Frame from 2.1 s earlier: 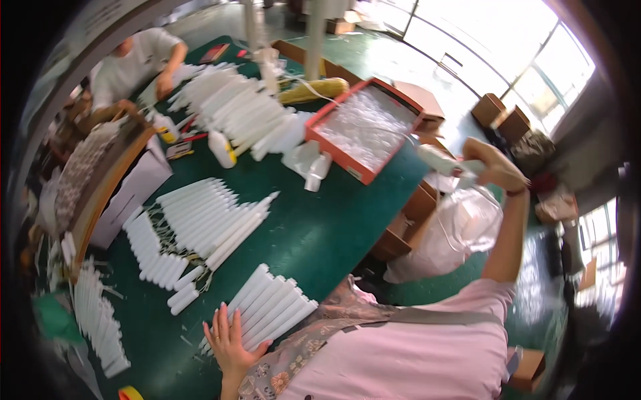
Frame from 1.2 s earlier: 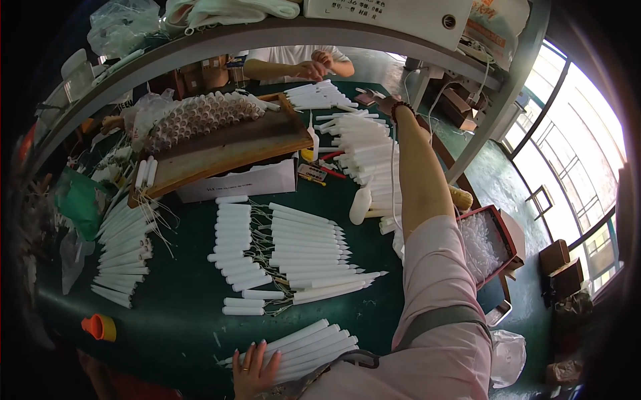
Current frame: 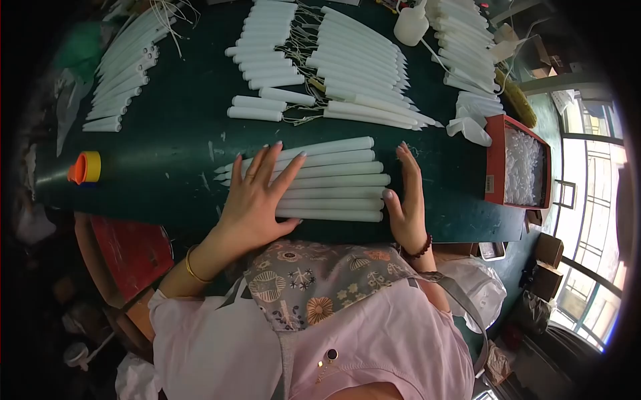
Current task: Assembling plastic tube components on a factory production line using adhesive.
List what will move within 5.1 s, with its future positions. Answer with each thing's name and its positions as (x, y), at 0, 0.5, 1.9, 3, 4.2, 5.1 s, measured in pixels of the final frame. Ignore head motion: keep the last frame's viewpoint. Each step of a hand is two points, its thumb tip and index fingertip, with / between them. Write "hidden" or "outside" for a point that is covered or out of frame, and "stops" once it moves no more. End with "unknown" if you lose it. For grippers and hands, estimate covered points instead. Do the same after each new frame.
bunch of assembled white plastic candles: (316, 180) (326, 173) (307, 180) (138, 51) hidden hidden
left hand: (294, 218)/(302, 155) (302, 218)/(324, 158) (290, 200)/(321, 156) (139, 51)/(141, 29) (262, 96)/(259, 71) (363, 122)/(396, 85)
right hand: (381, 189)/(399, 149) (465, 89)/(477, 70) (360, 192)/(366, 164) (378, 184)/(380, 181) (416, 103)/(413, 97) (456, 103)/(457, 94)

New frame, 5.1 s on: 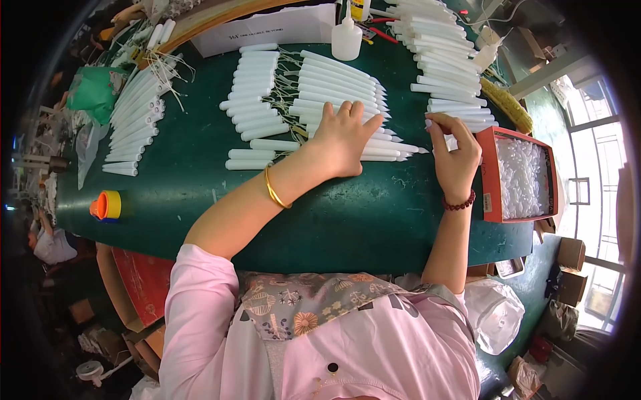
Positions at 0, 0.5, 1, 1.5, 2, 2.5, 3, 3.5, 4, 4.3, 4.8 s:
bunch of wired white tapered candle shells: (356, 140) (356, 132) (371, 133) (361, 135) (353, 132) (201, 66) outside (250, 143) (236, 169) (234, 169) (246, 168)
bunch of short white wired tubes: (255, 132) (255, 132) (255, 132) (256, 139) (233, 154) (259, 155) (301, 154) (367, 176) (327, 173) stops
left hand: (351, 157)/(377, 116) (353, 158)/(375, 112) (370, 153)/(378, 124) (365, 145)/(369, 130) (346, 143)/(350, 114) (252, 45)/(235, 2) outside (253, 125)/(257, 116) (179, 206)/(152, 194) (259, 191)/(262, 169) (252, 135)/(257, 126)
right hand: (433, 124)/(432, 114) (432, 122)/(429, 112) (432, 120)/(431, 112) (432, 113)/(429, 105) (440, 123)/(441, 106) (288, 199)/(279, 100) (304, 163)/(281, 111) (349, 185)/(345, 149) (334, 188)/(315, 135) (335, 180)/(324, 143) (334, 151)/(329, 140)

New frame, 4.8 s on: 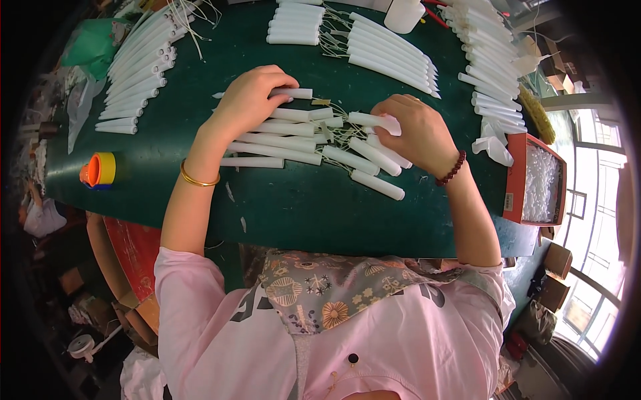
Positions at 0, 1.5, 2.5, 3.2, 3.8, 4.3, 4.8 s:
bunch of short white wired tubes: (377, 150) (381, 153) (385, 146) (387, 141) (382, 142) (381, 148) (379, 152)
left hand: (288, 94)/(295, 84) (307, 84)/(320, 63) (307, 142)/(306, 133) (307, 135)/(309, 128) (304, 157)/(302, 143) (285, 190)/(291, 178) (274, 168)/(278, 155)
right hand: (382, 126)/(378, 113) (395, 138)/(397, 120) (424, 128)/(423, 111) (406, 158)/(408, 147) (360, 188)/(364, 175) (370, 190)/(374, 177) (370, 186)/(377, 175)

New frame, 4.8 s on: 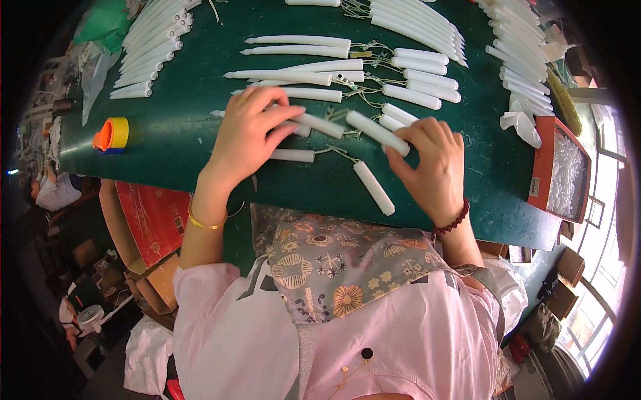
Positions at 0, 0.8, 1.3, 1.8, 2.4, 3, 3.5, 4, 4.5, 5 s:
bunch of short white wired tubes: (403, 112) (407, 112) (410, 116) (419, 120) (419, 121) (424, 117) (424, 117) (418, 108) (424, 109) (421, 105)
left hand: (289, 124)/(294, 110) (282, 138)/(284, 127) (345, 190)/(360, 150) (394, 135)/(400, 128) (402, 136)/(403, 133) (393, 135)/(395, 130) (377, 173)/(416, 135) (384, 97)/(373, 63) (377, 64)/(379, 40) (404, 43)/(416, 37)
right hand: (392, 149)/(400, 136) (401, 132)/(408, 117) (442, 150)/(442, 132) (432, 138)/(433, 130) (425, 148)/(428, 143) (449, 164)/(447, 165) (475, 226)/(481, 215) (457, 119)/(461, 96) (490, 89)/(480, 71) (447, 59)/(438, 45)

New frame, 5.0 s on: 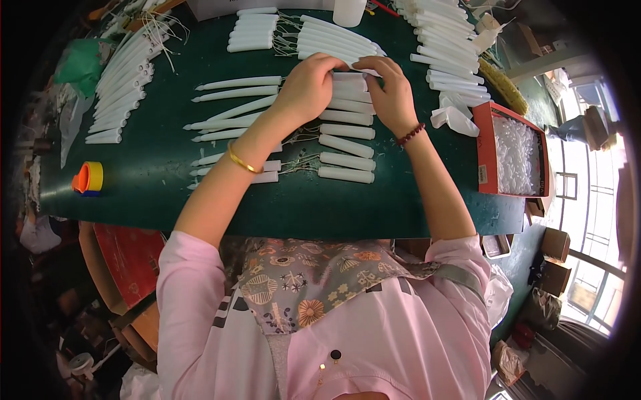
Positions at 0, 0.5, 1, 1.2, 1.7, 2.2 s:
left hand: (327, 72)/(339, 64) (314, 58)/(323, 50) (314, 74)/(322, 65) (358, 197)/(366, 183) (317, 137)/(314, 131) (322, 121)/(313, 122)
right hand: (369, 78)/(360, 67) (377, 73)/(365, 69) (389, 74)/(373, 66) (350, 89)/(342, 78) (356, 96)/(351, 84) (375, 106)/(382, 87)

